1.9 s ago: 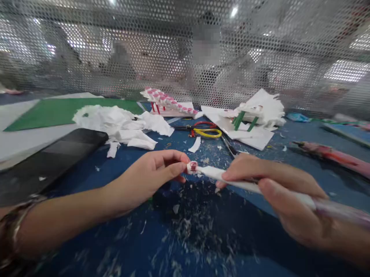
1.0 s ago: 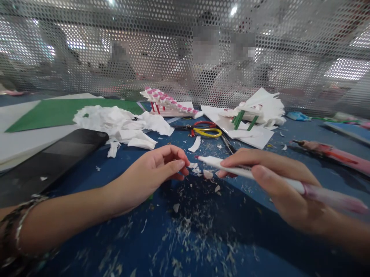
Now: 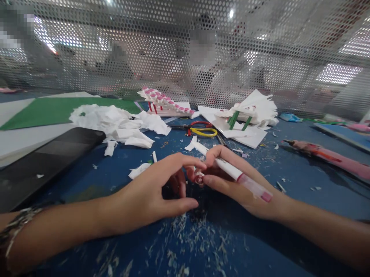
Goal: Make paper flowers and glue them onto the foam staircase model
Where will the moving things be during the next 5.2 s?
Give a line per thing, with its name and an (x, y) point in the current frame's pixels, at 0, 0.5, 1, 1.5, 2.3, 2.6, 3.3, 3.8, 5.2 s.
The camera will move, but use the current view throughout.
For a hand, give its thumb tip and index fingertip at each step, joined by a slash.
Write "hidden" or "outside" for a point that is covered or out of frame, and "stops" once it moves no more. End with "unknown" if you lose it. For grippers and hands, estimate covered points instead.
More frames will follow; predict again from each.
white marker with pink cap: (232, 172) (237, 174) (254, 163) (253, 176) (259, 186) (263, 192) (266, 196) hidden hidden
small red-tinted paper flower: (199, 178) (194, 188) (190, 185) (188, 186) (188, 188) (189, 187) (189, 188) (190, 190) (189, 192)
left hand: (197, 201)/(204, 170) (195, 194)/(198, 191) (193, 191)/(193, 189) (193, 192)/(185, 191) (192, 192)/(187, 190) (192, 192)/(186, 192) (193, 194)/(188, 194) (195, 194)/(189, 196) (193, 197)/(188, 198)
right hand: (204, 178)/(211, 170) (209, 178)/(213, 170) (238, 152)/(226, 179) (230, 167)/(219, 188) (235, 176)/(222, 194) (232, 181)/(220, 198) (238, 181)/(227, 197) (240, 186)/(226, 204) (245, 198)/(219, 215)

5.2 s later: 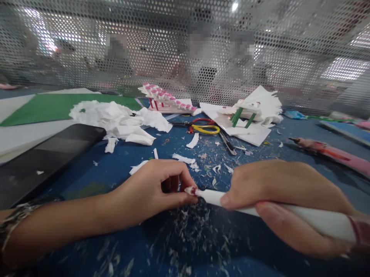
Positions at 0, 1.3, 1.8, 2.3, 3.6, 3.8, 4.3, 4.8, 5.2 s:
small red-tinted paper flower: (191, 191) (193, 189) (192, 182) (191, 182) (188, 181) (189, 177) (187, 177) (190, 183) (191, 181)
left hand: (196, 196)/(190, 196) (197, 196)/(194, 195) (197, 188)/(193, 188) (197, 189)/(192, 187) (195, 185)/(188, 189) (195, 185)/(192, 186) (194, 186)/(186, 190) (197, 189)/(192, 193) (196, 191)/(191, 191)
right hand: (255, 200)/(225, 216) (275, 204)/(236, 215) (229, 164)/(215, 168) (193, 148)/(194, 149) (191, 176)/(194, 181) (203, 157)/(203, 161) (197, 175)/(196, 180) (200, 174)/(196, 179) (207, 157)/(207, 163)

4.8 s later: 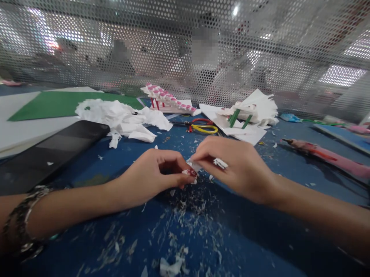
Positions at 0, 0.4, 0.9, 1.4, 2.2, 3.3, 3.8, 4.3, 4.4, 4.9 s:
small red-tinted paper flower: (190, 173) (190, 171) (187, 170) (189, 178) (186, 164) (191, 181) (191, 181) (191, 184) (190, 185) (189, 177)
white tissue strip: (194, 165) (206, 162) (192, 171) (190, 176) (198, 177) (199, 163) (194, 180) (198, 182) (195, 181) (200, 185)
left hand: (195, 179)/(191, 182) (194, 180)/(190, 180) (193, 178)/(186, 180) (193, 184)/(187, 183) (192, 175)/(185, 174) (197, 189)/(187, 190) (197, 189)/(187, 189) (194, 186)/(187, 191) (197, 186)/(185, 191) (190, 178)/(190, 180)
right hand: (198, 164)/(195, 169) (204, 149)/(204, 154) (195, 162)/(195, 160) (197, 177)/(188, 178) (210, 175)/(194, 171) (216, 173)/(197, 173) (215, 200)/(197, 191) (210, 186)/(202, 188) (211, 198)/(201, 198) (207, 163)/(203, 169)

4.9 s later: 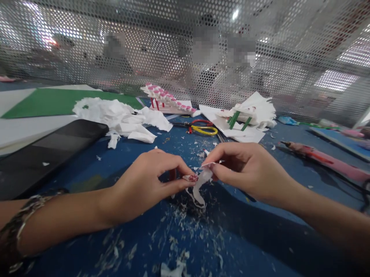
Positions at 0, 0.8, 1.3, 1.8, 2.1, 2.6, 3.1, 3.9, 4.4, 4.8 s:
small red-tinted paper flower: (191, 178) (188, 169) (200, 169) (231, 206) (296, 230) (359, 238) (340, 160) outside outside outside
white tissue strip: (201, 187) (200, 192) (171, 150) (171, 150) (171, 150) (171, 150) (171, 150) hidden hidden hidden
foam staircase model with green pillars and flowers: (242, 122) (242, 122) (242, 122) (242, 122) (242, 122) (242, 122) (242, 122) (245, 120) (253, 124) (257, 127)
left hand: (192, 180)/(192, 182) (192, 172)/(188, 175) (202, 172)/(204, 178) (236, 218)/(223, 224) unknown
right hand: (210, 165)/(206, 171) (211, 181)/(209, 187) (206, 117)/(185, 104) unknown

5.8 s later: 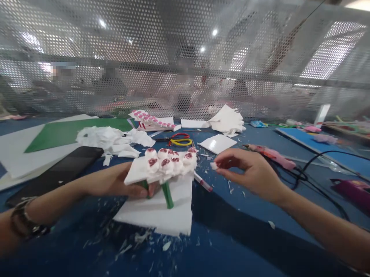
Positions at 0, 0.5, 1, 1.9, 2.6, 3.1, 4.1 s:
small red-tinted paper flower: (214, 165) (197, 182) hidden hidden hidden hidden hidden
foam staircase model with green pillars and flowers: (164, 183) (167, 195) (170, 200) (175, 190) (179, 193) stops
left hand: (148, 191)/(152, 196) (148, 214)/(152, 215) (150, 218)/(153, 223) (155, 210)/(154, 220) (159, 212)/(161, 221) stops
right hand: (216, 171)/(214, 167) (197, 186)/(199, 183) (195, 187)/(199, 181) (196, 183)/(200, 180) (192, 185)/(197, 183) (194, 186)/(195, 185) (193, 186)/(196, 188)

